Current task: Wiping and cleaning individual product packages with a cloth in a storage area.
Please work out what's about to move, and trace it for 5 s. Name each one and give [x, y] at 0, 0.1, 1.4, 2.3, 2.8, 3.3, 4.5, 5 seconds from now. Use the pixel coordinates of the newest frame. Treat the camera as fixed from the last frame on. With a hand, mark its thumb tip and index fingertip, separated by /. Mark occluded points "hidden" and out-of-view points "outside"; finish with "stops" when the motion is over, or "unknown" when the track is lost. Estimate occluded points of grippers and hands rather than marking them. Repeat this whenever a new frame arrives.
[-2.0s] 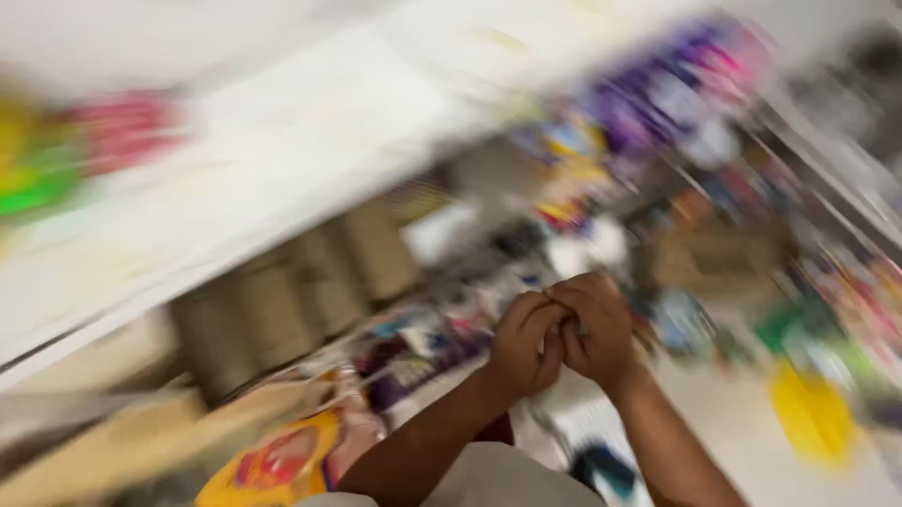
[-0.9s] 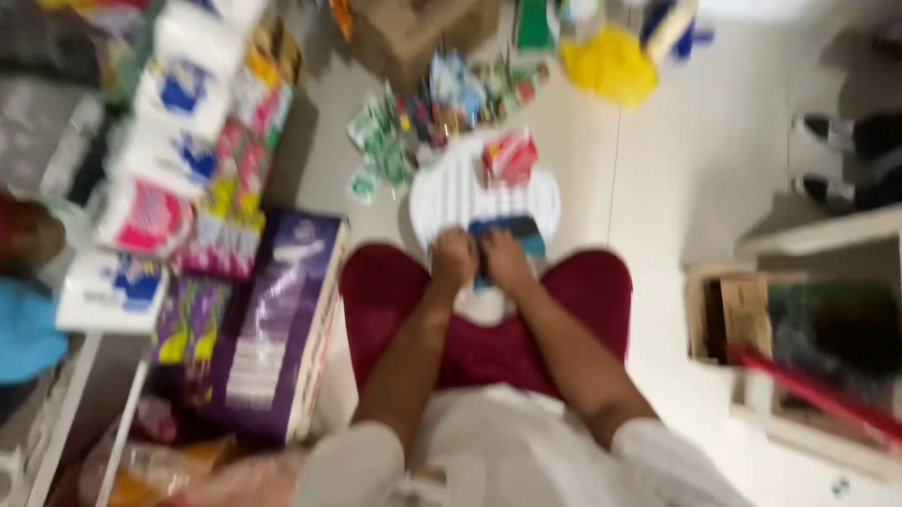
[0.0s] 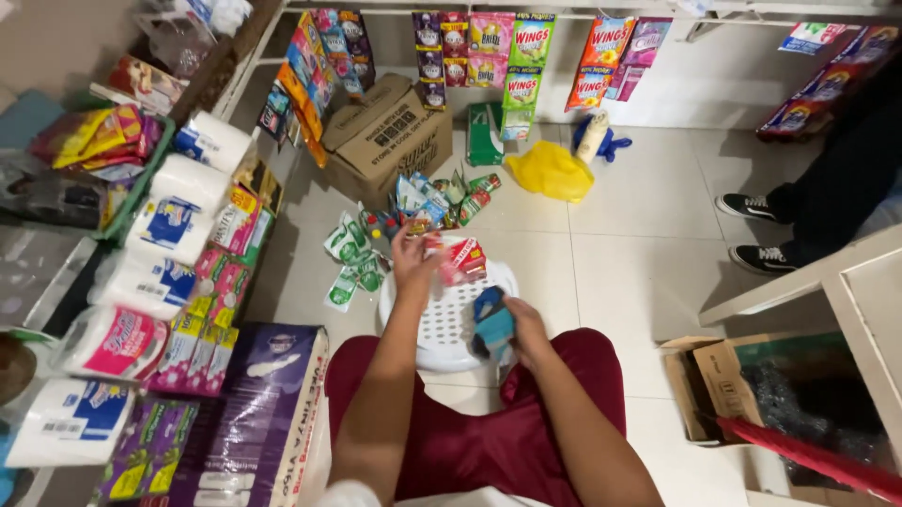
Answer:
blue and grey cloth: [492, 321] [502, 308] [460, 303] [455, 307] [456, 305] [457, 309] [467, 304] [468, 306]
red dye wax packet: [441, 265] [424, 285] [454, 291] [458, 290] [457, 288] hidden hidden hidden
left hand: [444, 256]/[411, 231] [400, 277]/[406, 268] [440, 307]/[443, 292] [434, 305]/[439, 292] [444, 304]/[446, 291] [449, 308]/[447, 292] [454, 314]/[450, 290] [457, 316]/[453, 292]
right hand: [506, 295]/[500, 299] [527, 293]/[523, 295] [461, 330]/[453, 315] [459, 335]/[450, 316] [457, 343]/[453, 298] [454, 341]/[453, 294] [464, 346]/[454, 312] [467, 345]/[454, 300]

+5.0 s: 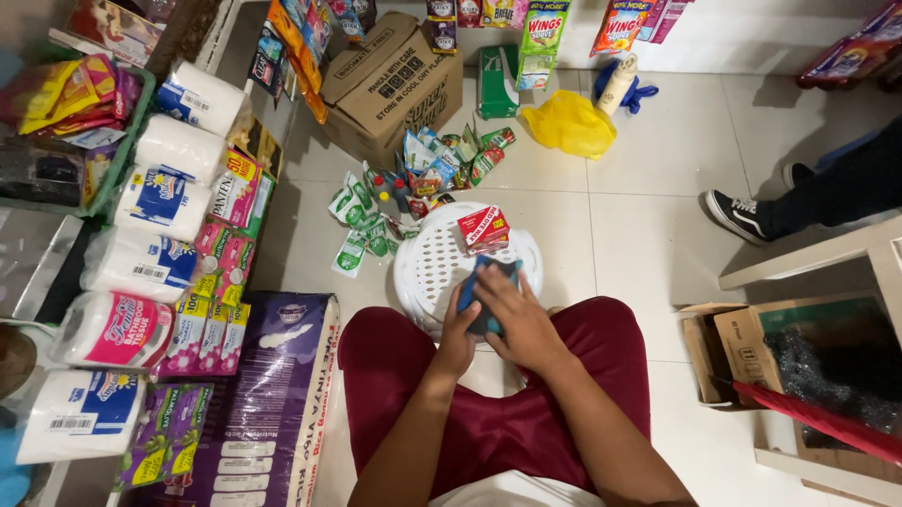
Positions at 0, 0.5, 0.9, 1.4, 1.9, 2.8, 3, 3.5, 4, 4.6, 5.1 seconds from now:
blue and grey cloth: [488, 290] [504, 299] [490, 291] [478, 296] [475, 297] [474, 280] [486, 286] [513, 296] [497, 282] [505, 292] [581, 328]
red dye wax packet: hidden [476, 290] [479, 298] hidden hidden [474, 304] [470, 297] [487, 301] [486, 309] [518, 310] [546, 311]
left hand: [477, 302]/[471, 275] [456, 284]/[459, 270] [469, 290]/[467, 274] [460, 289]/[462, 273] [468, 291]/[474, 278] [452, 290]/[460, 268] [450, 289]/[454, 267] [472, 298]/[474, 274] [473, 294]/[478, 273] [484, 299]/[495, 286] [554, 347]/[544, 289]
right hand: [488, 333]/[474, 286] [509, 314]/[514, 290] [500, 316]/[493, 286] [477, 326]/[480, 296] [481, 319]/[475, 290] [489, 316]/[467, 291] [489, 316]/[484, 289] [502, 302]/[510, 287] [503, 306]/[488, 290] [513, 340]/[492, 305] [561, 337]/[586, 302]

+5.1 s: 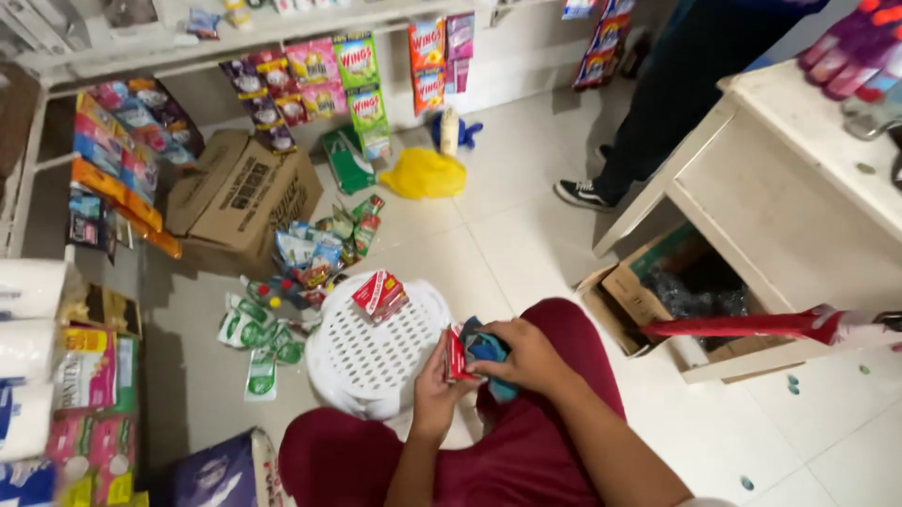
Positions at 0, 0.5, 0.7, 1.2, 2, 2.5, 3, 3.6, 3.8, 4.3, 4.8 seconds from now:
blue and grey cloth: [488, 356] [465, 344] [463, 355] [463, 346] [454, 359] [456, 358] [474, 344] [452, 361] [473, 336] [469, 329] [468, 349]
red dye wax packet: [457, 353] [439, 345] [444, 341] [448, 342] [445, 335] [447, 332] [453, 352] [446, 337] [451, 353] [445, 347] [440, 349]
left hand: [476, 384]/[447, 334] [457, 375]/[424, 328] [467, 379]/[436, 327] [462, 374]/[436, 330] [455, 380]/[422, 339] [448, 378]/[419, 335] [447, 374]/[428, 333] [434, 376]/[430, 331] [441, 384]/[433, 330] [434, 374]/[423, 333] [445, 373]/[423, 336]
right hand: [474, 372]/[483, 330] [483, 369]/[462, 333] [474, 383]/[453, 343] [476, 360]/[458, 332] [456, 380]/[447, 340] [455, 372]/[447, 335] [476, 348]/[467, 312] [466, 382]/[444, 341] [476, 353]/[471, 312] [470, 350]/[469, 312] [462, 356]/[476, 343]

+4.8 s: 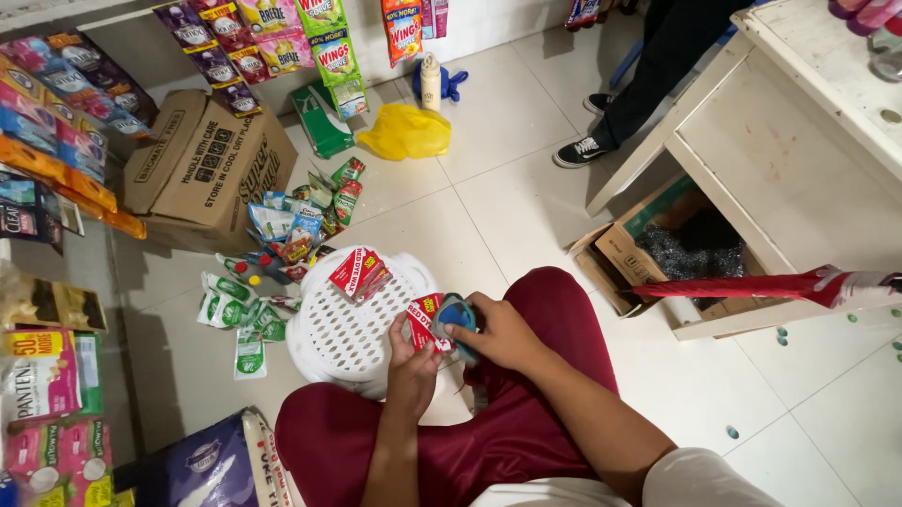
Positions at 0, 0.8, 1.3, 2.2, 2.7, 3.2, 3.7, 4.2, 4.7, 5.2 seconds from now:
blue and grey cloth: [455, 323] [455, 288] [465, 314] [447, 345] [452, 351] [478, 290] [428, 339] [439, 340] [436, 331] [432, 350]
red dye wax packet: [427, 323] [439, 333] [439, 336] [423, 336] [423, 330] [423, 332] [417, 327] [411, 322] stops
left hand: [432, 347]/[408, 309] [442, 358]/[426, 312] [442, 363]/[431, 312] [419, 338]/[426, 329] [419, 337]/[426, 321] [407, 334]/[412, 320] [403, 337]/[417, 323] [404, 334]/[393, 315] [418, 337]/[407, 317] [401, 331]/[395, 312]
right hand: [450, 331]/[464, 316] [460, 321]/[466, 306] [460, 334]/[461, 328] [443, 372]/[439, 368] [453, 341]/[454, 310] [509, 285]/[514, 269] [433, 360]/[431, 325] [446, 344]/[453, 323] [441, 339]/[442, 317] [443, 347]/[447, 337]

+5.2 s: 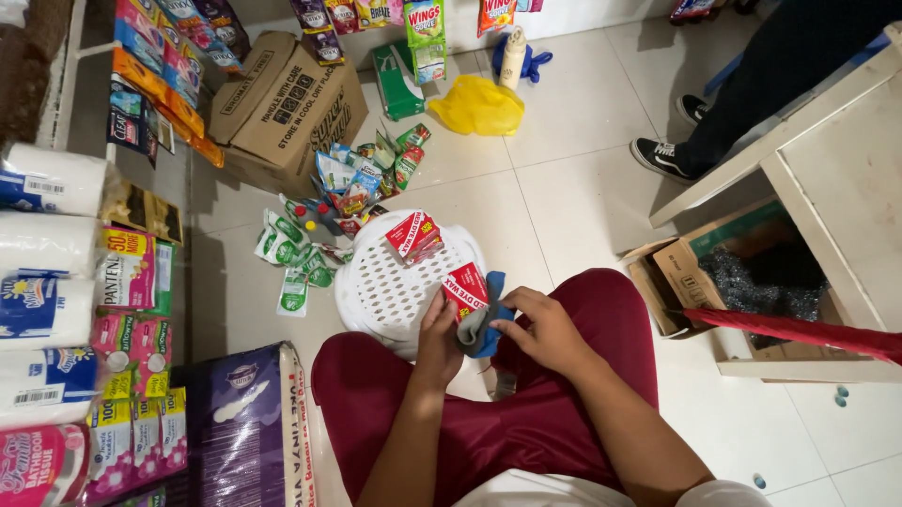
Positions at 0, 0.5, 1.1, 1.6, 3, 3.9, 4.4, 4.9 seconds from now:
blue and grey cloth: [483, 323] [486, 302] [503, 305] [503, 308] [497, 312] [526, 287] [524, 286] [519, 294]
red dye wax packet: [467, 290] [469, 316] [487, 305] [490, 297] hidden [513, 326] [515, 323] [501, 321]
left hand: [454, 299]/[449, 279] [474, 325]/[462, 281] [480, 338]/[471, 295] [476, 317]/[480, 302] [475, 311]/[480, 293] [495, 327]/[484, 296] [494, 328]/[487, 299] [497, 335]/[487, 304]
right hand: [495, 323]/[501, 313] [491, 311]/[501, 288] [497, 323]/[512, 333] [497, 333]/[511, 321] [505, 335]/[502, 290] [519, 294]/[516, 305] [523, 296]/[523, 298] [518, 298]/[522, 290]

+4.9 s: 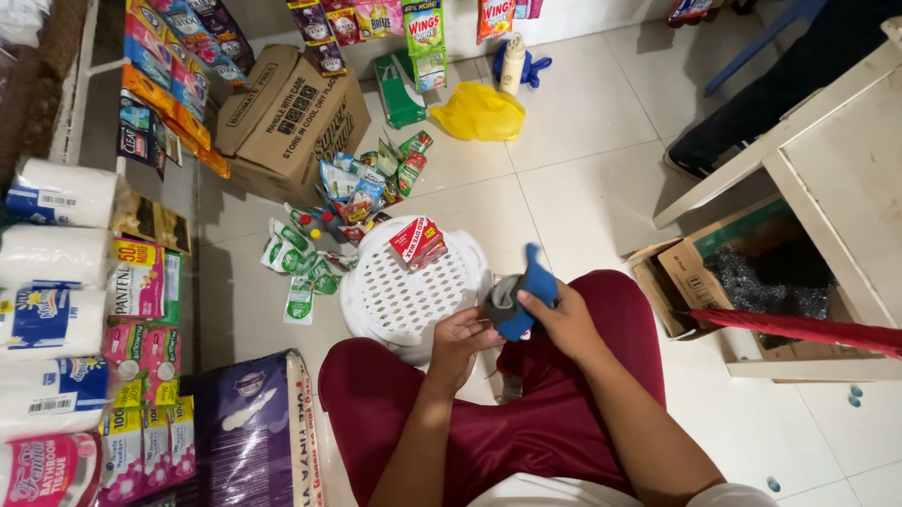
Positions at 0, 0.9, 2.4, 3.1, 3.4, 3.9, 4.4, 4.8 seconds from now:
blue and grey cloth: [519, 297] [515, 310] [524, 305] [525, 308] stops
red dye wax packet: [502, 324] [477, 321] [493, 335] [497, 336] [487, 320] [488, 320] [484, 311] [488, 307]
left hand: [498, 338]/[488, 307] [479, 322]/[475, 299] [490, 329]/[487, 308] [493, 332]/[491, 313] [481, 321]/[477, 301] [483, 321]/[477, 297] [484, 320]/[476, 293] [482, 320]/[470, 291]
right hand: [518, 301]/[521, 293] [508, 317]/[516, 309] [521, 299]/[526, 311] [508, 323]/[518, 296] [512, 345]/[508, 292] [509, 341]/[509, 291] [509, 322]/[513, 292] [508, 330]/[512, 285]

